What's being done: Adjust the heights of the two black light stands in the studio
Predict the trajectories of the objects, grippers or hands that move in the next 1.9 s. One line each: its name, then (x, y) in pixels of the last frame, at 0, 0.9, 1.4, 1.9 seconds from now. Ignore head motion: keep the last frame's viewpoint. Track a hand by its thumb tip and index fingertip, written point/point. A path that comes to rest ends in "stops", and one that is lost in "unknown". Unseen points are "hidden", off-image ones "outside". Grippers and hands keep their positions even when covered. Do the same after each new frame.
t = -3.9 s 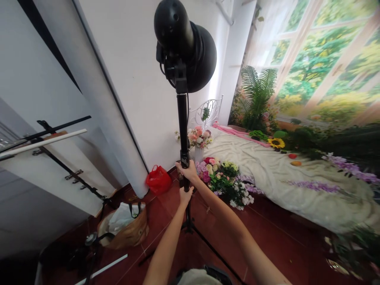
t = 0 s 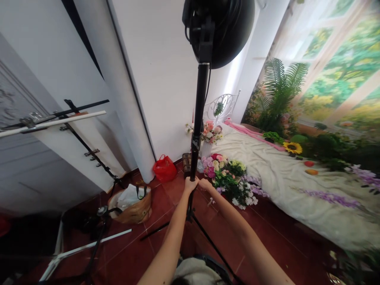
right hand: (195, 178)/(198, 186) (197, 176)/(197, 175) (201, 177)/(199, 181) (200, 179)/(198, 182)

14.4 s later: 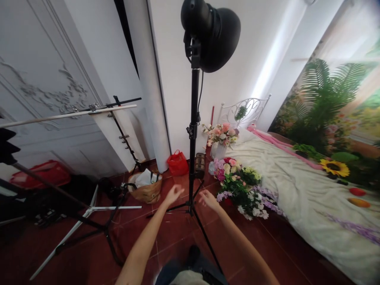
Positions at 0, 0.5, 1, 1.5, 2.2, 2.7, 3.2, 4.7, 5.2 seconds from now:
black light stand with dome reflector lamp: (194, 123) (195, 120) (195, 118) (196, 118) (194, 118) (196, 119) (195, 120) (195, 143) (194, 143)
left hand: (187, 188)/(184, 187) (198, 141)/(198, 144) (196, 141)/(196, 143) (196, 141)/(196, 142) (196, 140)/(196, 142) (196, 140)/(196, 142) (196, 140)/(196, 142) (196, 162)/(195, 163) (197, 163)/(196, 165)
right hand: (200, 193)/(200, 194) (197, 166)/(196, 169) (196, 163)/(193, 168) (195, 166)/(194, 168) (198, 170)/(197, 172) (197, 169)/(197, 169) (199, 167)/(195, 167) (197, 168)/(197, 168) (196, 169)/(196, 168)

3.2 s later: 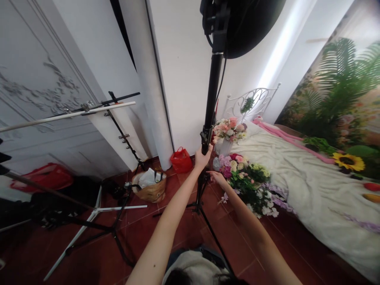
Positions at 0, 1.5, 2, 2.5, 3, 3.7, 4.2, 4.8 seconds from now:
black light stand with dome reflector lamp: (208, 120) (207, 148) stops
left hand: (212, 147)/(211, 148) (209, 169)/(207, 170) stops

